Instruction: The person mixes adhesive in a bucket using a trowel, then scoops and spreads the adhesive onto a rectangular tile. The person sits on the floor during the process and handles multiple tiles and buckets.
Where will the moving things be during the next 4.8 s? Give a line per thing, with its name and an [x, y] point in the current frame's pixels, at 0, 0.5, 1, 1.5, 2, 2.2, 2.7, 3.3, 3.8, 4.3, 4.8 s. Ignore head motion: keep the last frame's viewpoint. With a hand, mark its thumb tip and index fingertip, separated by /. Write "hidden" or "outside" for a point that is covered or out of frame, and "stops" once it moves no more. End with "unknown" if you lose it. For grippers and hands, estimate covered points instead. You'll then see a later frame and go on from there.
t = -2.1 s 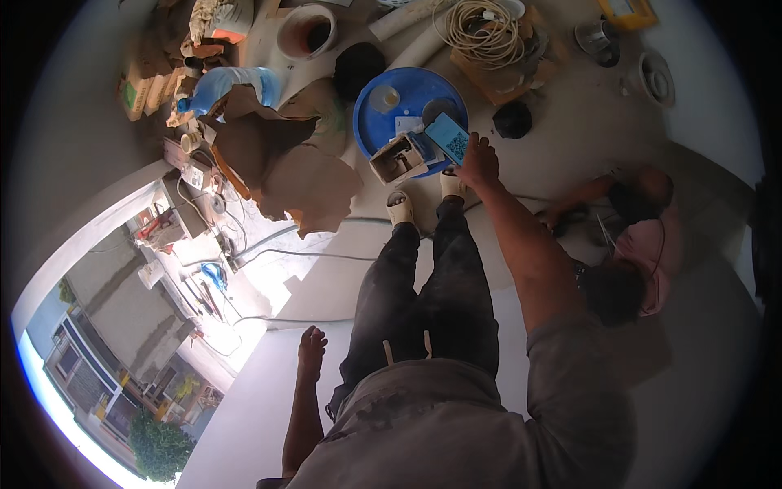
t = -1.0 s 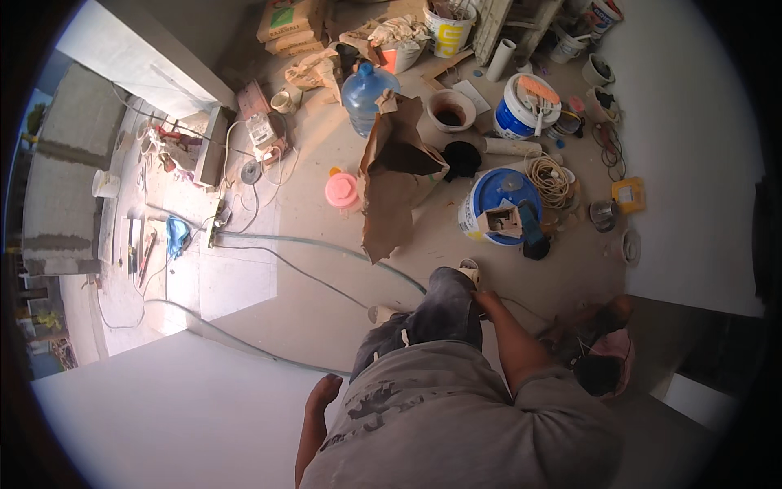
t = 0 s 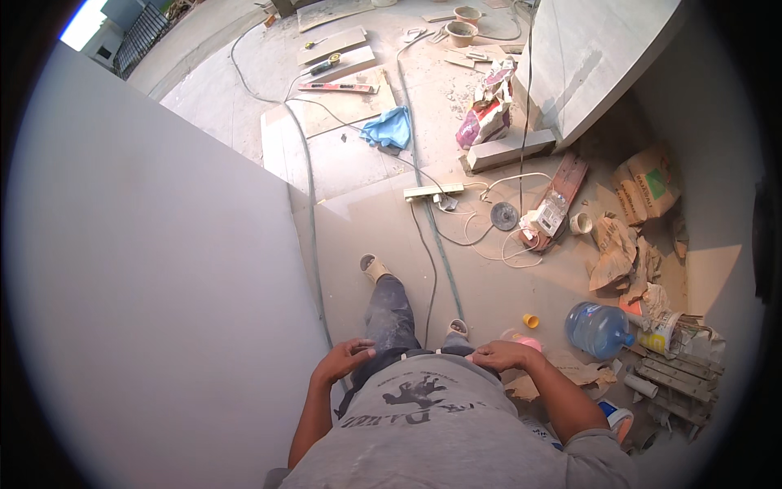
left hand: [372, 350]/[371, 345] [358, 251]/[352, 255] [297, 149]/[291, 155] [325, 90]/[323, 91] [365, 52]/[361, 56] [348, 44]/[345, 50] [344, 50]/[344, 57] outside outside outside outside
right hand: [471, 360]/[475, 358] [416, 224]/[429, 233] [409, 117]/[418, 121] [440, 166]/[441, 171] [457, 96]/[457, 101] [487, 33]/[487, 37] [442, 49]/[443, 57] [414, 11]/[413, 18] outside outside outside

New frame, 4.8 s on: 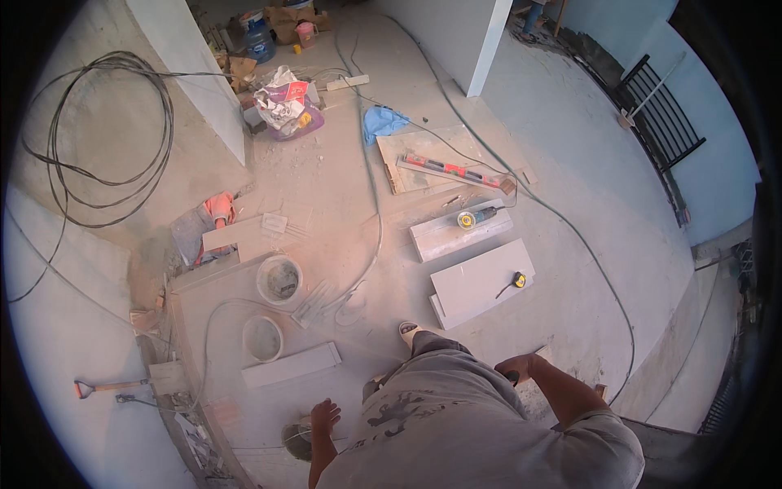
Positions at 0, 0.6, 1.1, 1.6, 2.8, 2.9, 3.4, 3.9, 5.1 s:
red spirit level: [453, 170] [453, 170] [453, 170] [432, 165] [332, 351] [310, 389] [244, 448] [168, 426] [176, 365]
left hand: [324, 402]/[331, 400] [341, 403]/[337, 407] [345, 375]/[343, 382] [414, 295]/[410, 304] [333, 394]/[330, 359] [322, 421]/[321, 390] [274, 469]/[270, 463] [182, 443]/[180, 438] [169, 386]/[171, 380]
right hand: [504, 390]/[492, 384] [467, 325]/[467, 328] [468, 255]/[469, 255] [456, 176]/[455, 168] [362, 340]/[370, 324] [351, 370]/[359, 353] [265, 443]/[278, 429] [192, 394]/[209, 399] [183, 377]/[204, 372]

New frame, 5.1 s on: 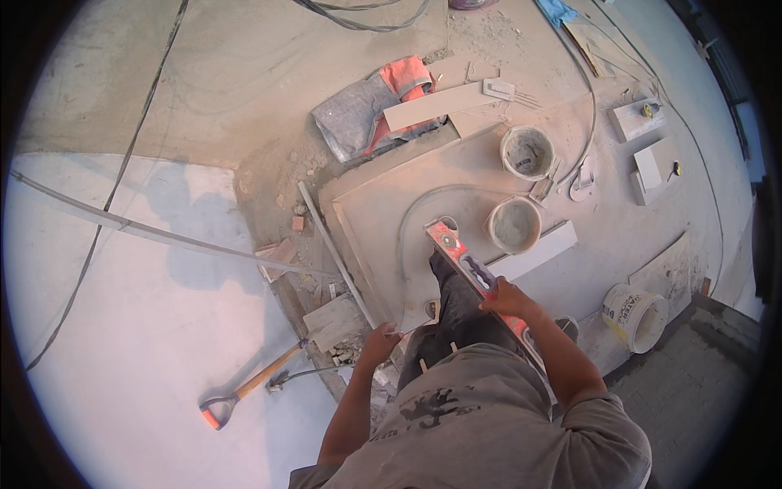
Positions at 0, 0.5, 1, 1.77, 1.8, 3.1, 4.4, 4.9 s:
red spirit level: [491, 290] [469, 259] [445, 199] [461, 114] stops
left hand: [399, 336]/[393, 325] [411, 293]/[409, 255] [375, 247]/[368, 225] [425, 132]/[419, 114] [426, 130]/[419, 112] [346, 211]/[336, 204] [336, 208]/[324, 191] [328, 199]/[320, 186]
right hand: [480, 307]/[497, 287] [427, 291]/[426, 270] [457, 278]/[480, 255] [468, 250]/[498, 228] [468, 247]/[498, 225] [468, 188]/[486, 171] [502, 284]/[514, 301] [492, 266]/[515, 287]

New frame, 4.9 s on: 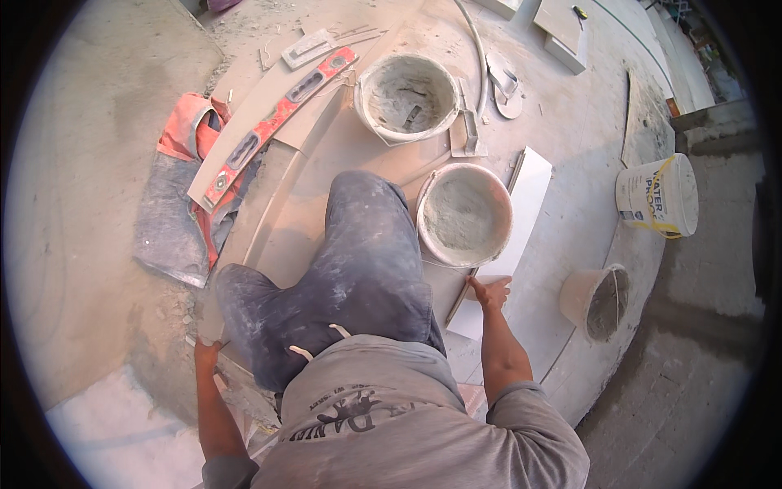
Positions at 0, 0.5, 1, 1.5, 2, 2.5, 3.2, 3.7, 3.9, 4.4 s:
long rectangular beige tile: [507, 244] [492, 259] [480, 240] [242, 354] [209, 312] [204, 292] [232, 257] [240, 250] stops
left hand: [218, 343]/[201, 332] [216, 326]/[193, 315] [320, 307]/[289, 246] [328, 371]/[301, 288] [232, 348]/[186, 305] [228, 315]/[197, 291] [260, 267]/[232, 240] [268, 255]/[240, 227] [272, 252]/[241, 224] [265, 251]/[236, 229]
right hand: [467, 280]/[514, 279] [502, 278]/[517, 274] [530, 301]/[542, 255] [437, 351]/[371, 290] [354, 264]/[308, 192] [419, 301]/[416, 252] [436, 313]/[449, 269] [445, 300]/[468, 251] [445, 301]/[465, 252] [436, 312]/[455, 266]

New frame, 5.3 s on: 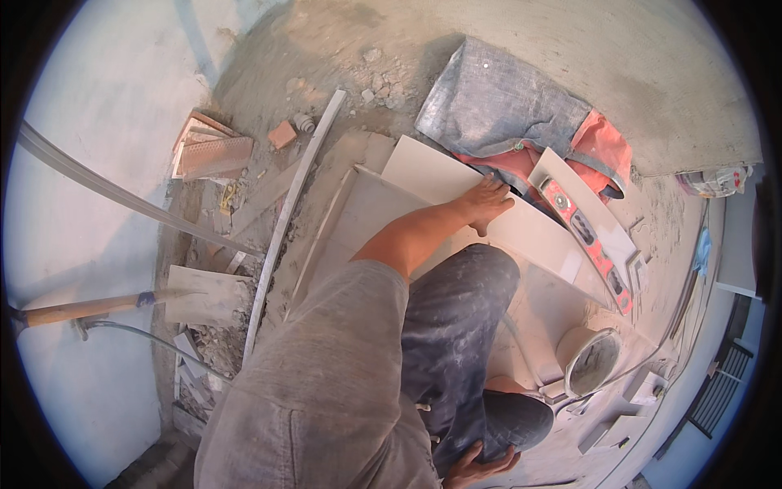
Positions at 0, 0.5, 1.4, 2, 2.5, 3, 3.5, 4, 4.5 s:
right hand: [489, 438]/[516, 448] [480, 441]/[516, 449] [476, 441]/[515, 450] [465, 446]/[501, 451] [466, 442]/[503, 444] [464, 442]/[501, 446] [467, 440]/[503, 442] [480, 434]/[511, 436] [482, 428]/[518, 433]

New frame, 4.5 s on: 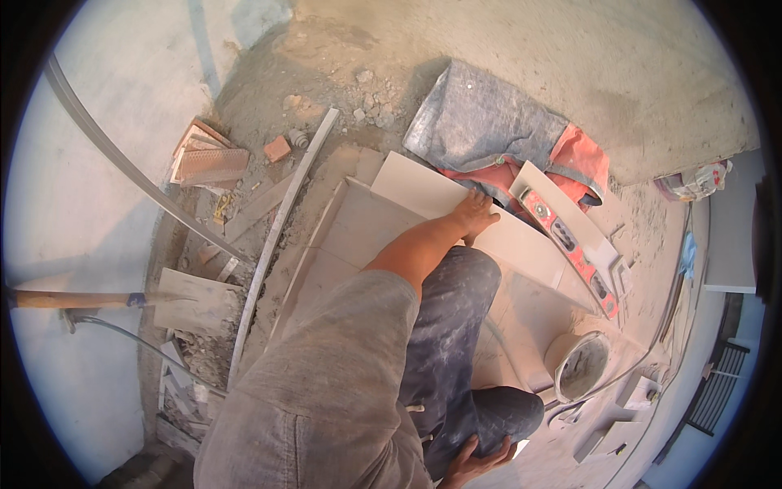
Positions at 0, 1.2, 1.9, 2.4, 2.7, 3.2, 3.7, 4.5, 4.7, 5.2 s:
long rectangular beige tile: [474, 216] [473, 219] [469, 208] [435, 200] [449, 211] [462, 238] [488, 252] [497, 241] [483, 248] [453, 250]
tan bucket of pale grey powder: [499, 400] [499, 400] [499, 400] [499, 400] [499, 400] [499, 400] [481, 398] [553, 433] stops
left hand: [466, 243]/[494, 217] [458, 240]/[486, 203] [442, 220]/[476, 192] [397, 219]/[418, 186] [413, 237]/[426, 217] [432, 237]/[429, 246] [473, 255]/[454, 254] [479, 248]/[459, 256] [481, 241]/[461, 255] [468, 232]/[458, 246]
right hand: [473, 432]/[511, 437] [464, 438]/[500, 437] [453, 435]/[491, 437] [477, 405]/[508, 403] [501, 404]/[506, 400] [423, 460]/[420, 458] [462, 406]/[460, 390] [441, 481]/[436, 470] outside outside

